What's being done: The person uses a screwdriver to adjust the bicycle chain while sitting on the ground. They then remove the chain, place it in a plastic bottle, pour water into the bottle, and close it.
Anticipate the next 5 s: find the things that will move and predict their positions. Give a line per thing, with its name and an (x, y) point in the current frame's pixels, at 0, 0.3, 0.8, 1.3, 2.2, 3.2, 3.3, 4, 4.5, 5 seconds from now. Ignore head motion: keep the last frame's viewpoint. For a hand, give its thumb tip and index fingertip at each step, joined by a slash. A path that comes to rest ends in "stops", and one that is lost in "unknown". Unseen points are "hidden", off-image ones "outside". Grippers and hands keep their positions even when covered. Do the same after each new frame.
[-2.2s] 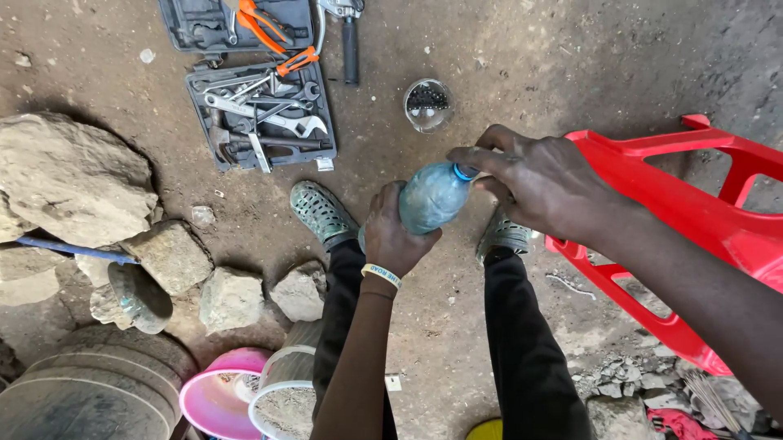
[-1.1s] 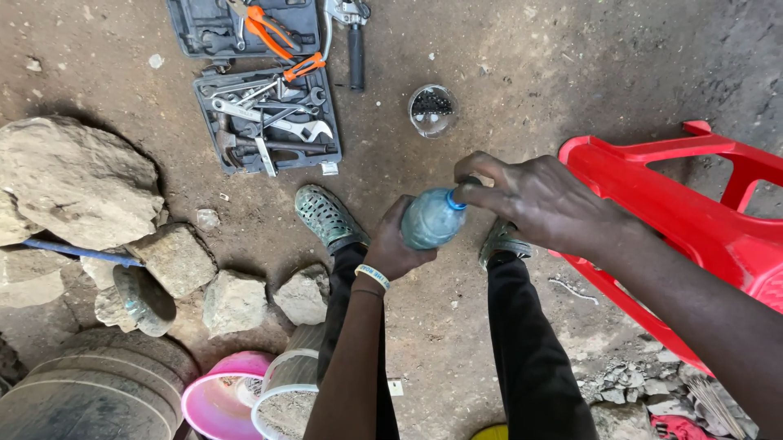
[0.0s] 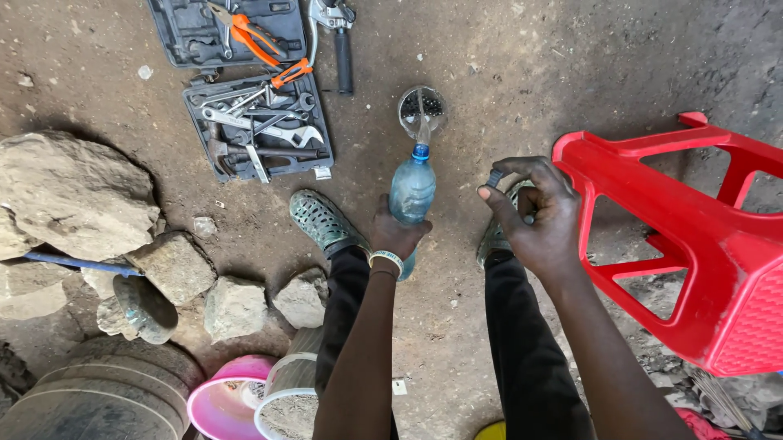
blue plastic bottle: (411, 199) (408, 206) (409, 213) (412, 216) (415, 218) stops
left hand: (428, 226)/(399, 203) (425, 232)/(396, 209) (424, 240)/(396, 218) (429, 243)/(401, 220) (434, 244)/(403, 220) (438, 241)/(406, 221) stops

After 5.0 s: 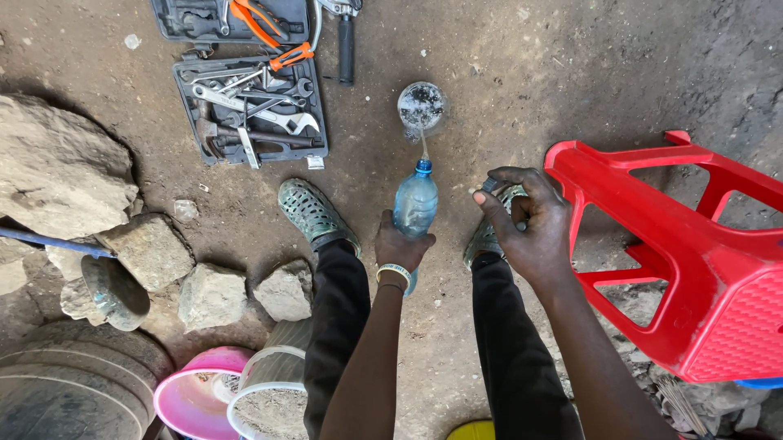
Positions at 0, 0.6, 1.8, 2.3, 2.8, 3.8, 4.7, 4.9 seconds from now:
blue plastic bottle: (415, 211) (417, 208) (416, 206) (416, 208) (425, 221) (418, 288) (353, 249) (308, 234)
dark bottle cap: (489, 186) (491, 184) (483, 177) (480, 179) (464, 193) (462, 287) (373, 238) (321, 212)
left hand: (434, 239)/(402, 218) (434, 236)/(404, 215) (434, 236)/(402, 215) (433, 236)/(404, 216) (437, 246)/(412, 211) (441, 302)/(419, 264) (388, 265)/(361, 226) (350, 256)/(318, 216)
right hand: (477, 194)/(492, 172) (478, 194)/(493, 172) (475, 187)/(489, 167) (473, 189)/(486, 168) (457, 205)/(466, 177) (463, 258)/(501, 283) (408, 228)/(423, 234) (358, 186)/(379, 245)

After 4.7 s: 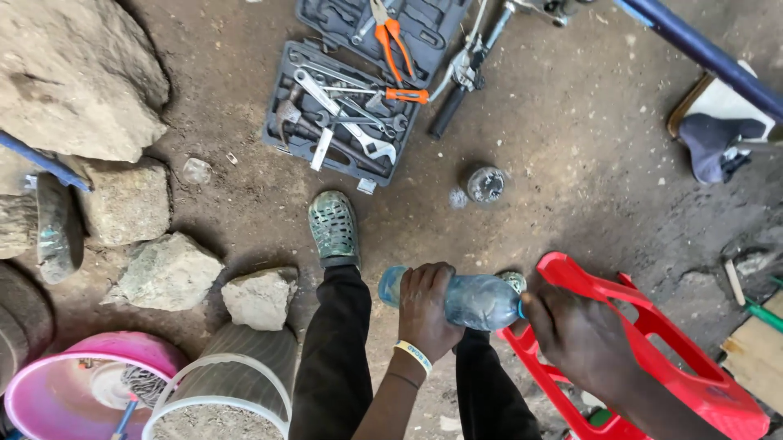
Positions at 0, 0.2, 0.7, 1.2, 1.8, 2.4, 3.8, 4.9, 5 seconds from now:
blue plastic bottle: (458, 298) (445, 276) (355, 192) (288, 82) (306, 122) outside outside stops
dark bottle cap: (527, 307) (512, 273) (374, 157) (329, 44) (339, 75) hidden outside stops
red-and-black-handled chain tool: hidden hidden hidden hidden hidden hidden outside (382, 102) (394, 92)
left hand: (460, 319)/(454, 277) (441, 301)/(432, 256) (356, 198)/(317, 152) (265, 104)/(236, 27) (275, 144)/(256, 56) (248, 80)/(152, 20) outside (343, 184)/(340, 157) (345, 212)/(342, 187)
right hand: (530, 302)/(535, 310) (511, 253)/(506, 309) (372, 131)/(395, 195) (267, 86)/(299, 99) (331, 71)/(353, 119) outside outside (409, 93)/(411, 99) (418, 91)/(423, 90)

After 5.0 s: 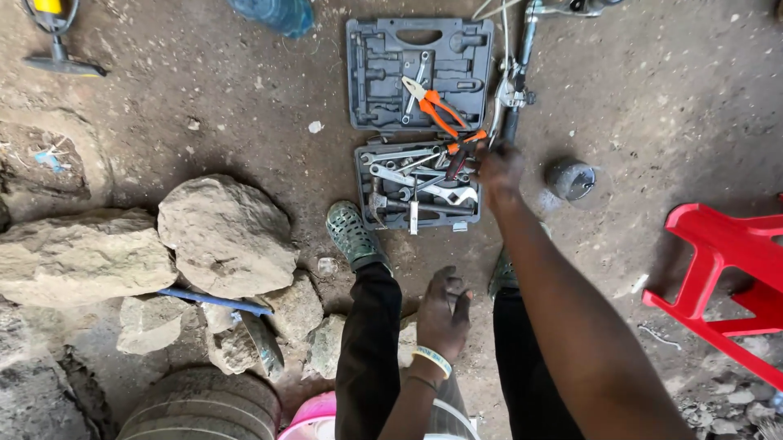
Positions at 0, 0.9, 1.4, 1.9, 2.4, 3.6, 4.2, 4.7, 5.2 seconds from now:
orange-handled pliers: (431, 104) (431, 104) (428, 100) (396, 82) (381, 90) stops
red-and-black-handled chain tool: (460, 159) (364, 86) (362, 85) (362, 85) hidden hidden hidden hidden hidden
left hand: (468, 291)/(455, 268) (473, 257)/(459, 244) (475, 252)/(463, 241) (463, 253)/(452, 241) (455, 247)/(447, 241) outside outside outside outside
right hand: (480, 147)/(484, 143) (393, 72)/(394, 66) (434, 136)/(446, 89) (386, 113)/(411, 95) (454, 198)/(461, 193) outside outside outside outside

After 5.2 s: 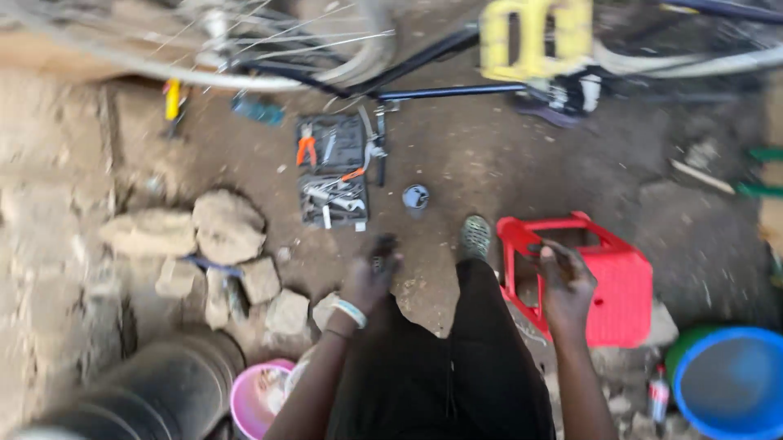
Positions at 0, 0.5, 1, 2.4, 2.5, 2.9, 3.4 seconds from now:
silver folding multi-tool: (327, 216) (327, 216) (327, 216) (327, 216) (327, 216) (327, 216) (344, 229)
left hand: (402, 252)/(391, 239) (397, 268)/(391, 257) (334, 231)/(327, 226) (345, 238)/(345, 236) (346, 237)/(345, 236) (344, 235)/(344, 235) (332, 239)/(330, 237)
right hand: (546, 252)/(545, 243) (444, 217)/(447, 210) (336, 202)/(339, 196) (353, 216)/(353, 201) (352, 218)/(352, 199) (352, 216)/(351, 197) (360, 234)/(357, 225)

